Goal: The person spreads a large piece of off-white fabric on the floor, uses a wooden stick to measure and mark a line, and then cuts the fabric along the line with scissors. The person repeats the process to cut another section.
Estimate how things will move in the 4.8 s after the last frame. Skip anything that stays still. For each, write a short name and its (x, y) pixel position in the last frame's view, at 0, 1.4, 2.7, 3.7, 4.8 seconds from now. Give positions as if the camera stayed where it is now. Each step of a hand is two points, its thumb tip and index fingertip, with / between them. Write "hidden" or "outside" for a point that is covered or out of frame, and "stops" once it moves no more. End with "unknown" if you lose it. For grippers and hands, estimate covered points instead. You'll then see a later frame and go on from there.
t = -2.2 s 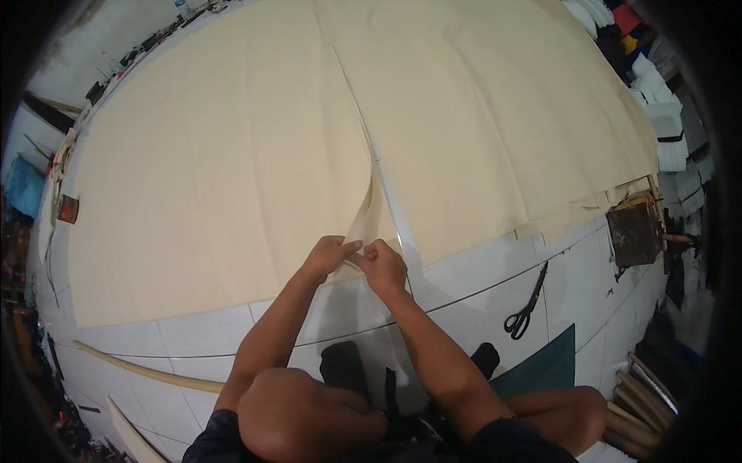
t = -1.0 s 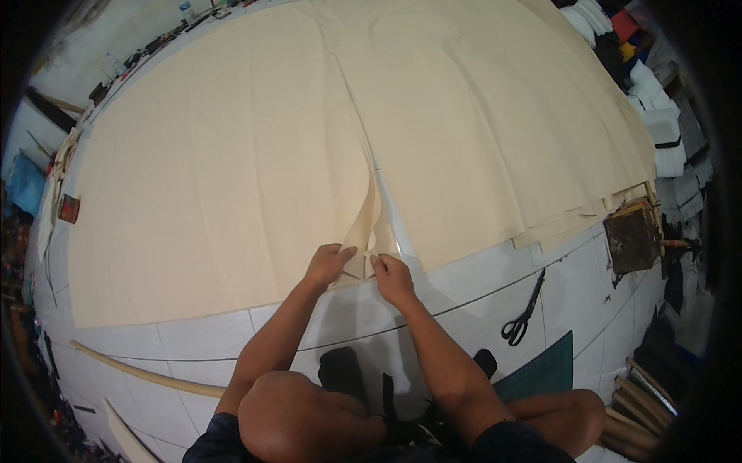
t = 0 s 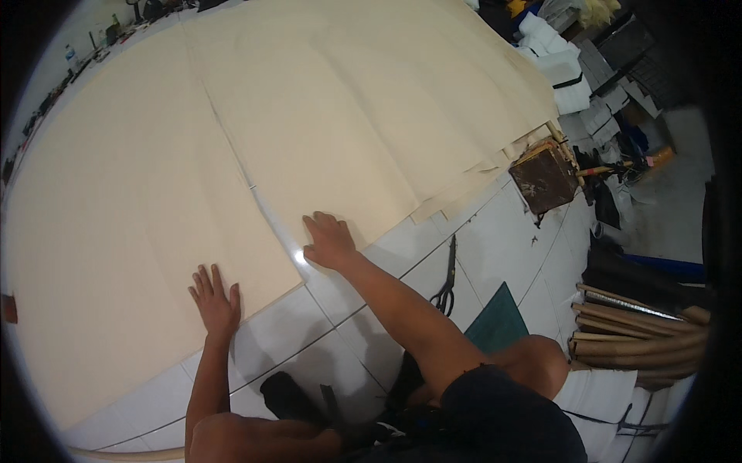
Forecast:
long off-white fabric: (365, 116) outside outside hidden hidden
left hand: (234, 288)/(212, 267) (241, 256)/(241, 272) unknown
right hand: (309, 247)/(308, 217) outside/(426, 14) outside unknown

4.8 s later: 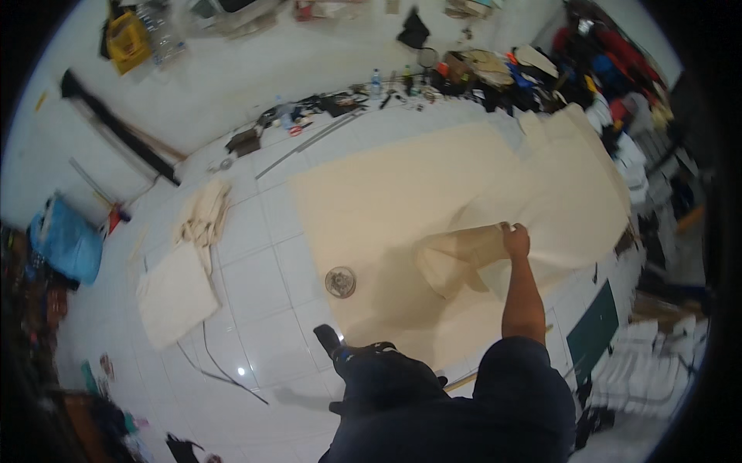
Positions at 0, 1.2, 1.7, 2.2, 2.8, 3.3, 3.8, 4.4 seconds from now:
long off-white fabric: (539, 208) (473, 66) (503, 165) (425, 247) (392, 246) (403, 244) (400, 248) (406, 251)
left hand: (222, 456)/(215, 454) (449, 197)/(447, 253) (443, 149)/(448, 147) (331, 275)/(337, 262) (315, 239)/(309, 247) (315, 213)/(315, 204) (356, 109)/(357, 102) (325, 195)/(325, 187)
right hand: (506, 226)/(517, 230) (544, 74)/(558, 97) (504, 310)/(523, 308) (359, 354)/(362, 362) (357, 354)/(362, 352) (368, 382)/(375, 384) (465, 391)/(469, 400) (381, 368)/(389, 366)

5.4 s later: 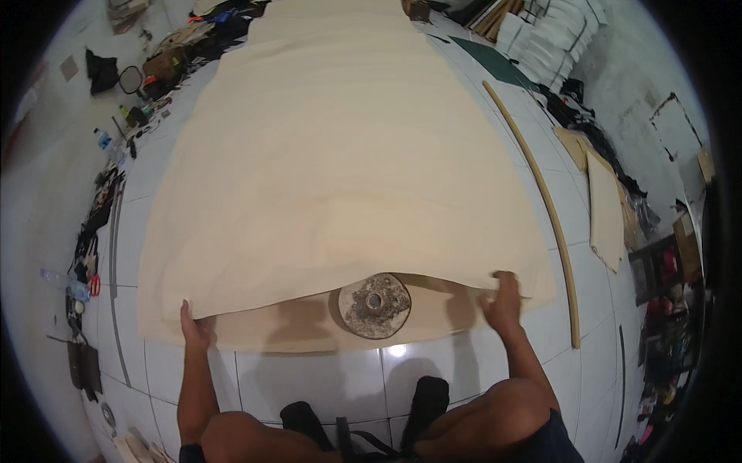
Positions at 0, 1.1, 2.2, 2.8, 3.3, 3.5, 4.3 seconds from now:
long off-white fabric: (342, 156) (341, 242) (374, 178) (390, 194) (385, 201) (395, 205) (380, 249)
red metal can: (373, 306) (378, 394) (382, 388) stops
left hand: (184, 297)/(199, 294) (237, 308)/(243, 311) (157, 265)/(162, 263) (206, 318)/(213, 320) (202, 325)/(208, 324) (206, 324)/(210, 326) (199, 329)/(205, 329)
right hand: (487, 294)/(496, 276) (382, 406)/(394, 391) (543, 215)/(547, 215) (541, 288)/(540, 297) (538, 289)/(538, 302) (543, 298)/(540, 310) (539, 297)/(552, 291)

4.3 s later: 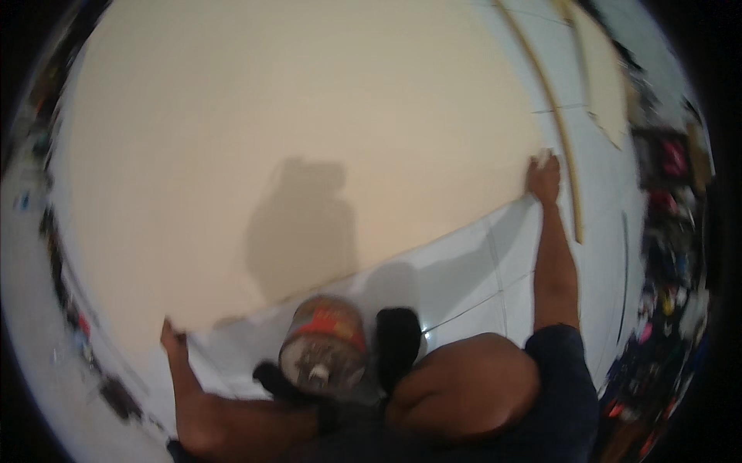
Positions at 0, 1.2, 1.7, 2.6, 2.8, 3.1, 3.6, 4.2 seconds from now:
long off-white fabric: (296, 139) (196, 125) (180, 138) (212, 131) (233, 160) (254, 137) stops
red metal can: (323, 347) (323, 347) (323, 347) (323, 347) (323, 347) (323, 347) (327, 352) (351, 365)
left hand: (165, 317)/(172, 312) (119, 323)/(125, 321) (145, 323)/(153, 323) (146, 328)/(150, 336) (144, 336)/(148, 345) (197, 283)/(171, 271) (204, 289)/(180, 275) (168, 304)/(152, 311)
right hand: (535, 159)/(552, 152) (391, 246)/(402, 197) (386, 243)/(399, 195) (382, 252)/(397, 203) (377, 251)/(391, 203) (376, 255)/(398, 207) (337, 382)/(316, 356) (371, 373)/(379, 363)

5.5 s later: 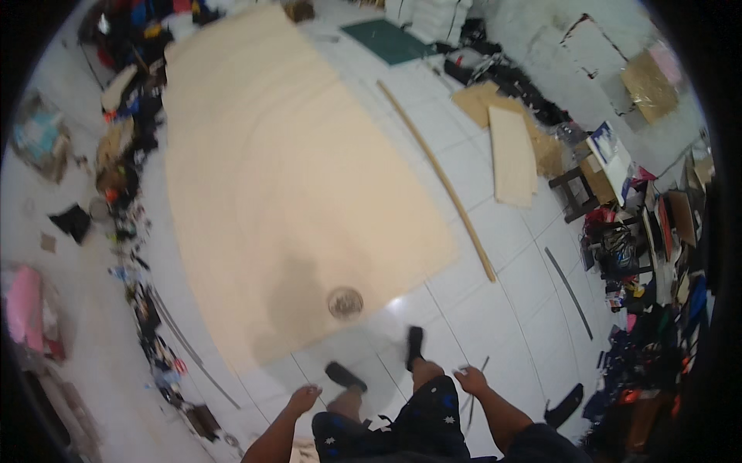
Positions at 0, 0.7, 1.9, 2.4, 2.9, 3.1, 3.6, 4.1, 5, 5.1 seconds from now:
long off-white fabric: (284, 185) (284, 185) (284, 185) (284, 185) (284, 185) (284, 185) (284, 185) (284, 185) (295, 99) (293, 97)
left hand: (321, 390)/(316, 389) (415, 357)/(404, 362) (451, 150)/(452, 161) (393, 32)/(388, 42) (420, 77)/(429, 80) (395, 58)/(402, 63) (374, 11)/(374, 15) (373, 5)/(377, 8) (328, 65)/(326, 71) (329, 71)/(329, 77)
right hand: (454, 373)/(461, 369) (534, 335)/(538, 336) (563, 108)/(564, 111) (499, 75)/(501, 79) (434, 3)/(437, 5) outside (359, 3)/(359, 5) (367, 8)/(369, 11) (303, 55)/(302, 59) (300, 54)/(299, 59)

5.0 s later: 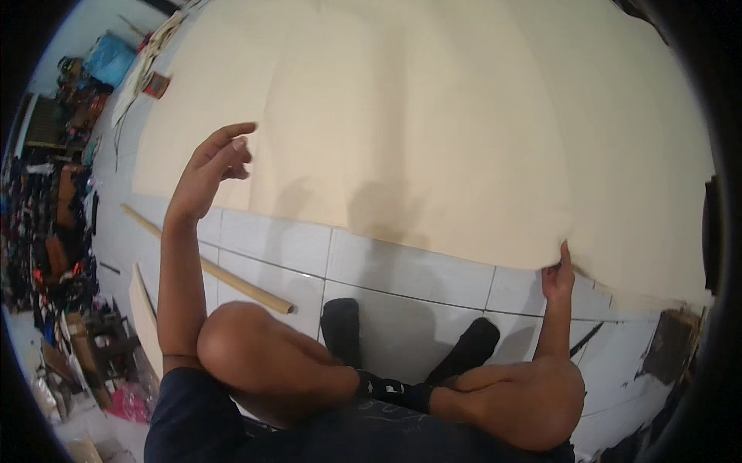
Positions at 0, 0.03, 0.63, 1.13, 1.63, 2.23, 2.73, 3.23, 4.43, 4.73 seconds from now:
long off-white fabric: (417, 127) (420, 123) (418, 139) (429, 148) (435, 149) (370, 87) (321, 124) (328, 127) (291, 98) (291, 98)
left hand: (243, 153)/(252, 142) (237, 151)/(244, 147) (216, 181)/(224, 179) (270, 203)/(268, 215) (255, 206)/(260, 220) (264, 209)/(264, 218) (267, 206)/(269, 217) (253, 207)/(250, 214) (251, 200)/(229, 199) (219, 268)/(212, 282)
right hand: (567, 240)/(561, 236) (572, 230)/(565, 225) (671, 209)/(669, 196) (578, 253)/(574, 265) (578, 253)/(573, 268) (589, 256)/(582, 261) (512, 254)/(513, 224) (541, 253)/(535, 239) (488, 204)/(516, 195) (478, 198)/(504, 186)

